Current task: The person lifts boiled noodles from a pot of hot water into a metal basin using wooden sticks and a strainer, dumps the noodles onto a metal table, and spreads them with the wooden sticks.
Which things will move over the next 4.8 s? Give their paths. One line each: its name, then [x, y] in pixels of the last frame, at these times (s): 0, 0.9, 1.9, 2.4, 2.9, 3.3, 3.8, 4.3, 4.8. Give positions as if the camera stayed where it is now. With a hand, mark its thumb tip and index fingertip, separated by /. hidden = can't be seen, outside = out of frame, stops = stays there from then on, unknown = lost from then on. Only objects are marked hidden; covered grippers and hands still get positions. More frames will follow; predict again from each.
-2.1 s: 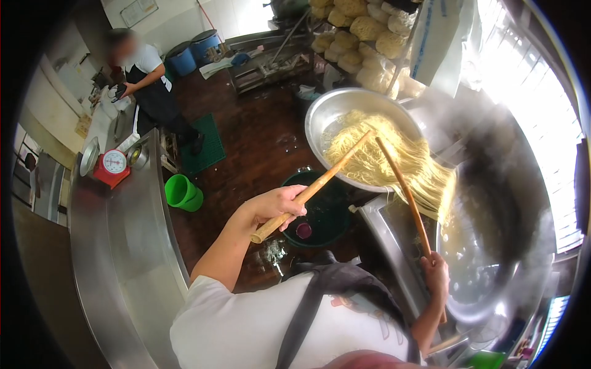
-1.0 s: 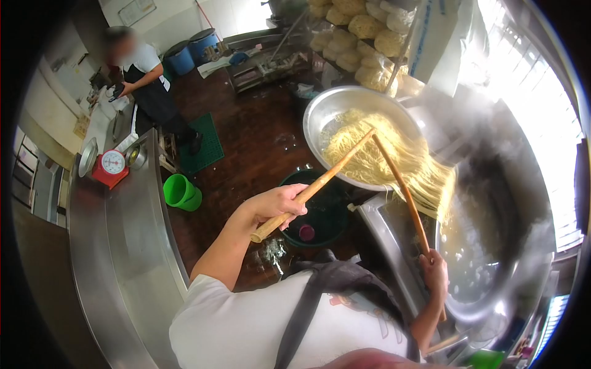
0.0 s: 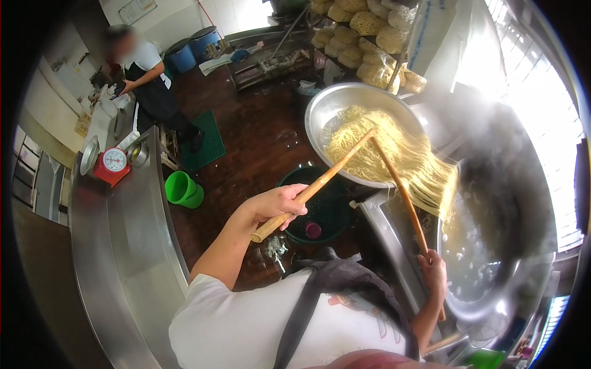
light wooden stick: [316, 185] [335, 168] [435, 322] [431, 323] [426, 330] stops
darker wooden stick: [414, 218] [399, 248] [431, 333] [434, 325] stops
wire strainer with metal handle: hidden hidden [473, 343] [470, 340] [476, 343] [479, 344] [482, 363] [492, 350] [511, 286]
left hand: [306, 211]/[315, 194] [315, 215]/[321, 185] [424, 329]/[428, 319] [425, 335]/[435, 323] [427, 350]/[427, 343] [439, 358]/[437, 361] [445, 357]/[443, 354] [435, 356]/[437, 345] [441, 347]/[443, 340]
right hand: [421, 258]/[427, 252] [406, 275]/[409, 274] [439, 334]/[435, 334] [438, 348]/[430, 351] [441, 351]/[436, 354] [443, 356]/[439, 357] outside [451, 368]/outside [493, 314]/[492, 314]

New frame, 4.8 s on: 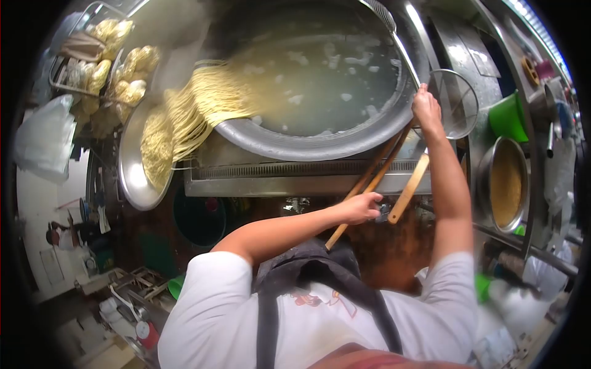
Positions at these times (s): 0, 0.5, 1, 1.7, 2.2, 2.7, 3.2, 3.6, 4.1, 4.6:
wire strainer with metal handle: [395, 37] [314, 85] [253, 119] [159, 154] [121, 166] [163, 145] [198, 139] [215, 139] [205, 138] [217, 137]
boiled yellow noodles: [187, 118] [187, 118] [174, 133] [131, 175] [126, 190] [186, 124] stops
left hand: [378, 215]/[380, 197] [302, 213]/[307, 208] [300, 154]/[306, 163] [201, 195]/[205, 193] [162, 190]/[172, 193] [143, 238]/[146, 224] [121, 311]/[115, 306] [152, 300]/[161, 284] [130, 313]/[135, 297] [180, 252]/[180, 236]
right hand: [418, 92]/[422, 90] [351, 130]/[355, 131] [290, 170]/[293, 173] [193, 211]/[195, 212] [161, 210]/[162, 200] [206, 217]/[210, 214] [236, 219]/[241, 216] [245, 213]/[250, 212] [237, 212]/[242, 209] [244, 208]/[250, 209]

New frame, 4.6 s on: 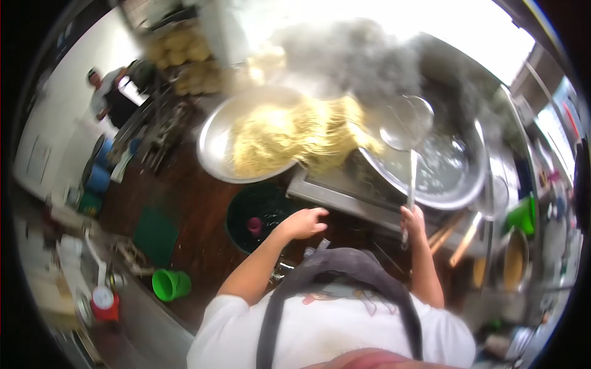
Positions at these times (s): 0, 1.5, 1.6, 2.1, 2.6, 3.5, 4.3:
wire strainer with metal handle: [413, 152] [411, 151] [412, 150] [411, 146] [415, 148] [446, 138] [428, 121]
left hand: [325, 226]/[327, 212] [278, 264]/[275, 261] [277, 264]/[275, 262] [279, 262]/[276, 260] [282, 262]/[279, 258] [314, 220]/[314, 216] [304, 282]/[300, 279]
right hand: [404, 209]/[405, 212] [402, 204]/[403, 207] [403, 203]/[403, 207] [403, 199]/[403, 203] [405, 199]/[405, 203] [434, 182]/[437, 186] [440, 151]/[440, 150]

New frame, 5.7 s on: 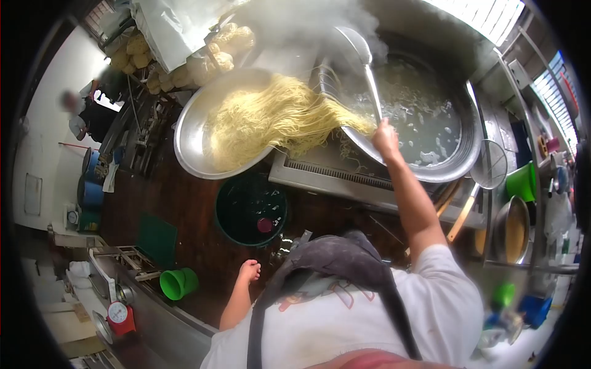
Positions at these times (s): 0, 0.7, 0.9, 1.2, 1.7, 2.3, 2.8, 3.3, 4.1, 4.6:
wire strainer with metal handle: [368, 66] [418, 107] [443, 118] [429, 142] [390, 135] [274, 102] [457, 99] [429, 93] [309, 100] [365, 87]
boiled yellow noodles: [272, 118] [272, 118] [272, 118] [272, 118] [280, 119] [260, 120] [264, 119] [264, 119] [257, 123] [257, 122]
left hand: [260, 265]/[258, 262] [271, 234]/[270, 229] [275, 233]/[272, 229] [276, 249]/[273, 245] [276, 244]/[273, 240] [285, 236]/[283, 230] [282, 254]/[279, 250] [294, 253]/[290, 250] [276, 240]/[273, 235] [271, 261]/[269, 257]
right hand: [381, 126]/[382, 125] [425, 181]/[432, 174] [442, 172]/[447, 169] [432, 177]/[432, 178] [396, 195]/[399, 192] [317, 171]/[318, 164] [449, 143]/[457, 144] [436, 123]/[435, 124] [338, 176]/[343, 169] [375, 170]/[383, 163]

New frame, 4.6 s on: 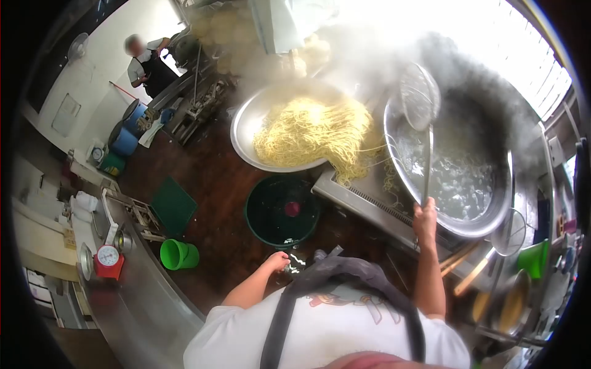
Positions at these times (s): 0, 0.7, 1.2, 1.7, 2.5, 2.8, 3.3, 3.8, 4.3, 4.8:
wire strainer with metal handle: [429, 129] [475, 180] [474, 177] [473, 181] [475, 201] [444, 190] [379, 131] [476, 167] [448, 188] [451, 140]
left hand: [289, 263]/[288, 258] [302, 253]/[300, 248] [300, 256]/[298, 251] [298, 256]/[296, 251] [293, 262]/[290, 257] [299, 263]/[298, 258] [325, 237]/[324, 230] [349, 220]/[349, 217] [389, 167]/[387, 164] [369, 115]/[367, 121]
right hand: [418, 203]/[425, 200] [448, 232]/[450, 234] [448, 229]/[450, 233] [448, 230]/[450, 232] [466, 225]/[469, 225] [436, 237]/[439, 239] [380, 206]/[386, 199] [496, 243]/[501, 232] [471, 245]/[471, 237] [461, 182]/[462, 182]

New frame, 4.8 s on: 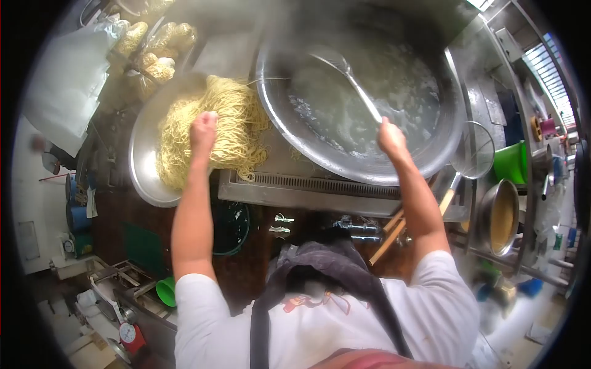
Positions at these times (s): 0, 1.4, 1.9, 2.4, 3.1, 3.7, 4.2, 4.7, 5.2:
wire strainer with metal handle: [349, 76] [289, 101] [318, 52] [412, 95] [324, 152] [200, 127] [431, 80] [365, 79] [293, 123]
left hand: [213, 114]/[216, 121] [268, 203]/[272, 190] [245, 227]/[247, 219] [254, 230]/[255, 223] [228, 256]/[230, 247] [231, 259]/[233, 250] [247, 245]/[248, 238] [256, 237]/[256, 230] [241, 252]/[244, 243]
right hand: [381, 128]/[384, 124] [302, 182]/[305, 181] [352, 141]/[351, 145] [425, 138]/[424, 139] [339, 225]/[341, 226] [264, 205]/[270, 196] [429, 127]/[433, 127] [381, 126]/[382, 129] [303, 200]/[306, 203]

